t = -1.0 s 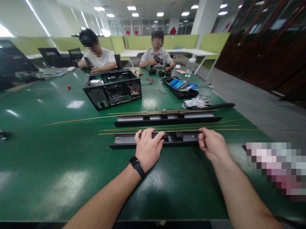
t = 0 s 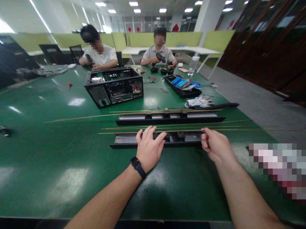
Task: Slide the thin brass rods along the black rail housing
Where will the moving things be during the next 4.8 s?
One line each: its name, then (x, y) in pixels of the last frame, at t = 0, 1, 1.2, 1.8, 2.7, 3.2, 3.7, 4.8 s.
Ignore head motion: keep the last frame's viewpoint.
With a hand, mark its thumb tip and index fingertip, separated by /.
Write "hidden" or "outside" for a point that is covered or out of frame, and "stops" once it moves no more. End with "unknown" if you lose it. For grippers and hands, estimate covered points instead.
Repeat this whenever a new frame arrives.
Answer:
thin brass rod: (186, 131) (186, 131) (186, 130) (189, 131) (188, 131) (193, 131) (192, 130) (198, 131)

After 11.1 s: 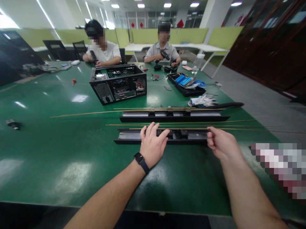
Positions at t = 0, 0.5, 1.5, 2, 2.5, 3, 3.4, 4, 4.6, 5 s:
thin brass rod: (209, 129) (211, 129) (212, 129) (213, 129) (214, 129) (215, 129) (215, 129) (216, 129) stops

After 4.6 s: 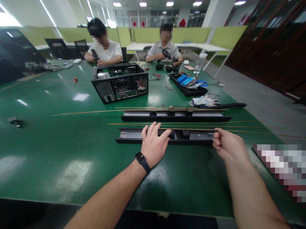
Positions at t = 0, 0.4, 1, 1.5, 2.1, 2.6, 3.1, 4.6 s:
right hand: (215, 129)/(218, 130) (215, 129)/(217, 129) (211, 128)/(209, 128) (210, 127)/(212, 129) (214, 129)/(216, 130) (215, 127)/(216, 130) (214, 126)/(218, 131) (214, 128)/(215, 129)

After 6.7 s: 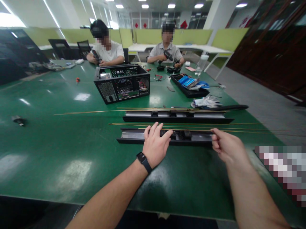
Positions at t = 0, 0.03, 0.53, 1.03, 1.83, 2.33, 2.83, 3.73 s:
thin brass rod: (223, 131) (223, 131) (218, 131) (208, 131) (194, 130) (186, 130) (181, 130) (182, 130)

